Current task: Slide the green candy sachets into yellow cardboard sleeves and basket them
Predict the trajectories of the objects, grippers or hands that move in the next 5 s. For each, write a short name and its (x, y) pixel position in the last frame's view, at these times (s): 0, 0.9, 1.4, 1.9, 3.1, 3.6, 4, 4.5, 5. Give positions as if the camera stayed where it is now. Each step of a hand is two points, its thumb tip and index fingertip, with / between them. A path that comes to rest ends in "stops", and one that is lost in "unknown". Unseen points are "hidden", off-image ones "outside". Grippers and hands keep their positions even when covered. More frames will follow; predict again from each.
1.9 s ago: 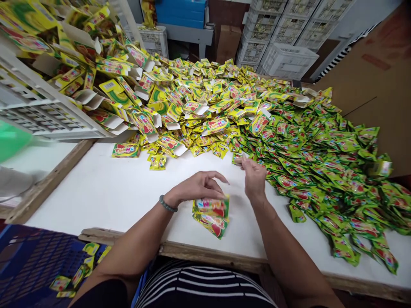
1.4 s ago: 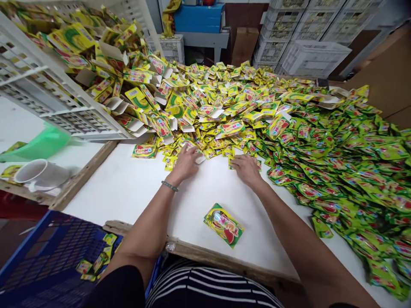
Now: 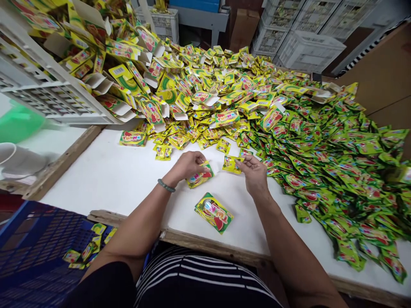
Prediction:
yellow cardboard sleeve: (200, 175) (212, 168) (213, 173) (216, 174) (216, 165) (217, 168) (217, 168) (217, 172) (220, 174)
yellow candy sachet: (232, 165) (221, 156) (222, 166) hidden hidden hidden hidden hidden hidden
green candy sachet: (245, 154) (235, 156) (233, 166) (229, 166) hidden hidden hidden hidden hidden
left hand: (208, 172)/(204, 165) (220, 162)/(214, 156) (222, 170)/(219, 164) (226, 172)/(222, 166) (223, 157)/(218, 148) (223, 158)/(219, 153) (224, 158)/(223, 152) (227, 163)/(218, 155) (228, 163)/(226, 158)
right hand: (233, 161)/(238, 160) (240, 165)/(233, 158) (235, 165)/(233, 164) (230, 166)/(230, 159) (232, 162)/(229, 164) (232, 161)/(225, 156) (231, 160)/(227, 154) (230, 163)/(223, 160) (231, 163)/(228, 160)

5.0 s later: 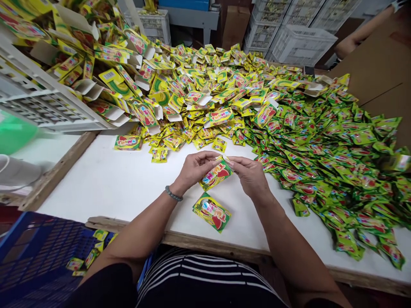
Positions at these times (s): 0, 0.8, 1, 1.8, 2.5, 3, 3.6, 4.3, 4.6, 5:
yellow cardboard sleeve: (216, 174) (213, 167) (213, 169) (211, 209) stops
yellow cardboard sleeve: hidden hidden hidden hidden (204, 151) (205, 167) (209, 162) (211, 171) stops
yellow candy sachet: (219, 145) (219, 145) (219, 145) (219, 145) (227, 164) (227, 164) (233, 161) (238, 156) (228, 160) (224, 161)
left hand: (223, 163)/(221, 158) (213, 152)/(215, 147) (214, 152)/(215, 151) (228, 195)/(229, 189) (205, 157)/(203, 152) (217, 164)/(210, 162) (189, 146)/(182, 141) (221, 171)/(217, 163) (223, 168)/(219, 163) (224, 165)/(218, 163)
right hand: (226, 162)/(224, 160) (221, 169)/(220, 156) (221, 169)/(219, 158) (236, 144)/(230, 144) (231, 168)/(227, 158) (230, 163)/(231, 159) (208, 171)/(214, 158) (234, 154)/(242, 157) (225, 160)/(232, 161) (241, 157)/(240, 157)

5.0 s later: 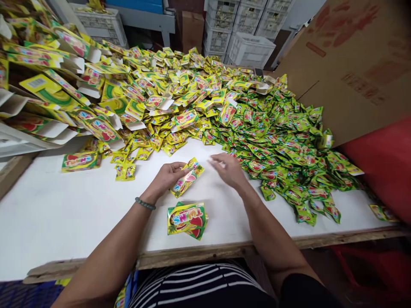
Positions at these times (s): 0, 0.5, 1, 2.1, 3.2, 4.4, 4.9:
green candy sachet: hidden (217, 161) (206, 163) (199, 168) hidden hidden hidden
left hand: (195, 171)/(191, 169) (193, 172)/(189, 168) (192, 174)/(190, 170) (196, 177)/(195, 171) (187, 162)/(185, 158) (194, 170)/(195, 160) (194, 174)/(197, 160)
right hand: (211, 160)/(211, 160) (213, 161)/(215, 160) (204, 160)/(205, 164) (196, 169)/(203, 171) (193, 167)/(192, 163) (199, 173)/(197, 169) (198, 174)/(192, 169)

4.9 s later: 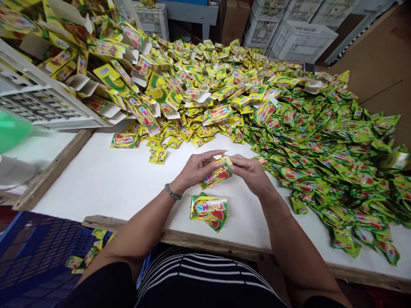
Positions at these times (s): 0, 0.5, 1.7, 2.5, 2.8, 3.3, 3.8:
yellow cardboard sleeve: (216, 173) (217, 172) (212, 169) (210, 189) stops
yellow cardboard sleeve: (218, 114) (218, 114) (218, 114) (218, 114) (208, 125) (196, 140) (201, 156)
left hand: (223, 165)/(227, 153) (223, 162)/(226, 151) (219, 154)/(212, 149) (199, 152)/(200, 155) (200, 145)/(198, 154) (196, 141)/(194, 150) (209, 154)/(204, 150)
right hand: (227, 167)/(220, 161) (229, 165)/(219, 161) (219, 162)/(214, 156) (236, 110)/(234, 108) (215, 124)/(218, 131) (201, 142)/(214, 144) (221, 152)/(223, 156)

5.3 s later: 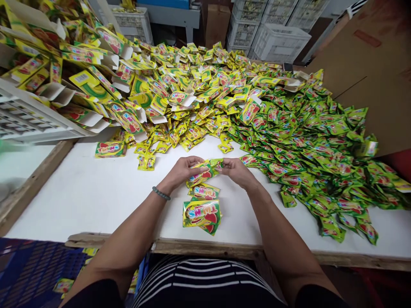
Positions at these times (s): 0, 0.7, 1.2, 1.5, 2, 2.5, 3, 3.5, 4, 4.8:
yellow cardboard sleeve: (201, 174) (202, 175) (198, 170) (195, 169) (194, 166) (191, 168) (197, 172) (196, 174) (197, 171) (199, 163)
green candy sachet: (216, 165) (216, 165) (210, 159) (207, 158) (205, 155) (203, 157) hidden hidden hidden hidden
green candy sachet: (249, 160) (249, 160) (237, 158) (228, 160) (227, 163) (227, 163) hidden hidden hidden hidden
yellow candy sachet: (225, 148) (225, 148) (225, 148) (225, 148) (223, 148) (219, 154) (213, 163) (208, 164) (206, 162) hidden
left hand: (210, 171)/(205, 165) (210, 170)/(207, 163) (207, 164)/(200, 158) (204, 163)/(198, 158) (201, 160)/(195, 155) (201, 162)/(195, 157) (206, 167)/(203, 161) (206, 168)/(203, 161) (208, 168)/(205, 158) (206, 157)/(200, 145)
right hand: (212, 169)/(217, 169) (209, 163)/(214, 165) (242, 161)/(236, 161) (230, 163)/(225, 157) (223, 150)/(228, 146) unknown

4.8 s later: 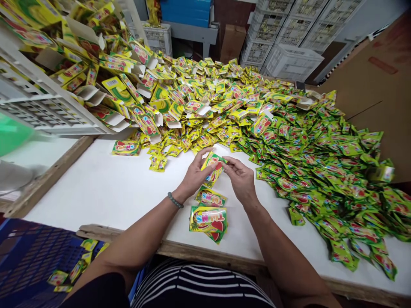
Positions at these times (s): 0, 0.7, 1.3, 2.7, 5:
yellow cardboard sleeve: (208, 219) (208, 219) (208, 219) (208, 219) (200, 231)
yellow cardboard sleeve: (213, 169) (214, 176) (212, 177) (212, 178) (218, 204)
yellow cardboard sleeve: (216, 236) (216, 236) (216, 236) (216, 236) (222, 230)
yellow candy sachet: hidden hidden hidden (233, 147) (240, 175)
left hand: (220, 163)/(213, 152) (224, 172)/(215, 160) (218, 166)/(216, 158) (220, 167)/(215, 161) (208, 235)/(223, 193)
right hand: (223, 165)/(222, 160) (223, 168)/(221, 166) (222, 173)/(217, 165) (227, 166)/(222, 173) (239, 172)/(246, 176)

